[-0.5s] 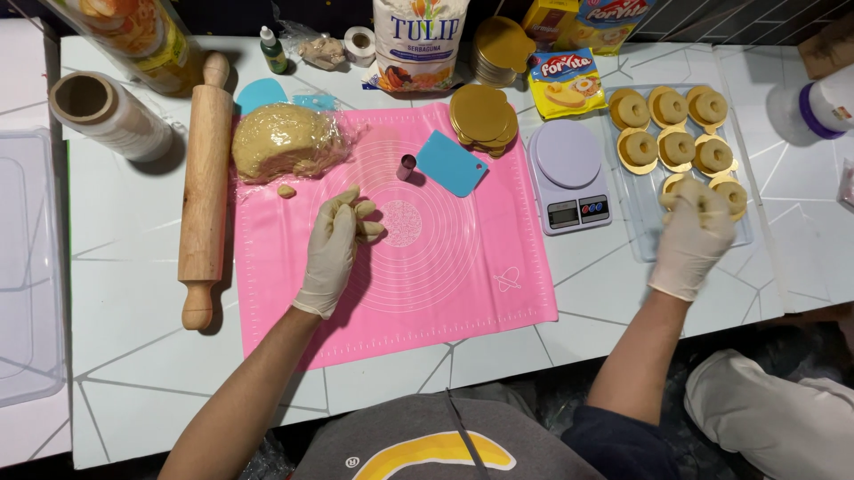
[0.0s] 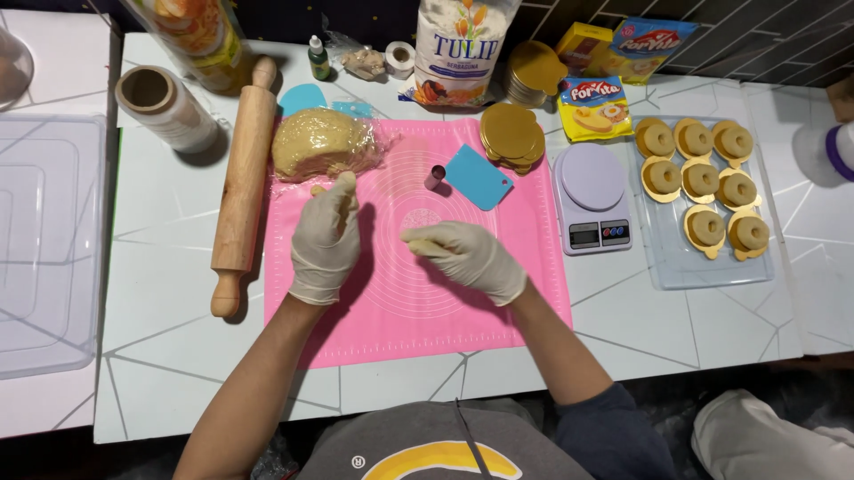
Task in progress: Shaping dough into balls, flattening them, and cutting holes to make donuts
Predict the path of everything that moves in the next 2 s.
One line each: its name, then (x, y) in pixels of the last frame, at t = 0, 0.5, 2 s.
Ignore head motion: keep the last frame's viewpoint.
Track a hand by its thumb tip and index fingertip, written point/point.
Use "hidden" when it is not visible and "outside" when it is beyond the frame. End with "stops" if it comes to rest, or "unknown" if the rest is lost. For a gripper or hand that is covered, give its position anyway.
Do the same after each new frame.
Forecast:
small dough piece: (420, 247) (401, 249) (409, 245)
left hand: (354, 196)/(354, 179) (341, 194)/(311, 199) (331, 175)/(311, 177)
right hand: (415, 245)/(406, 237) (395, 250)/(389, 246) (423, 218)/(415, 209)

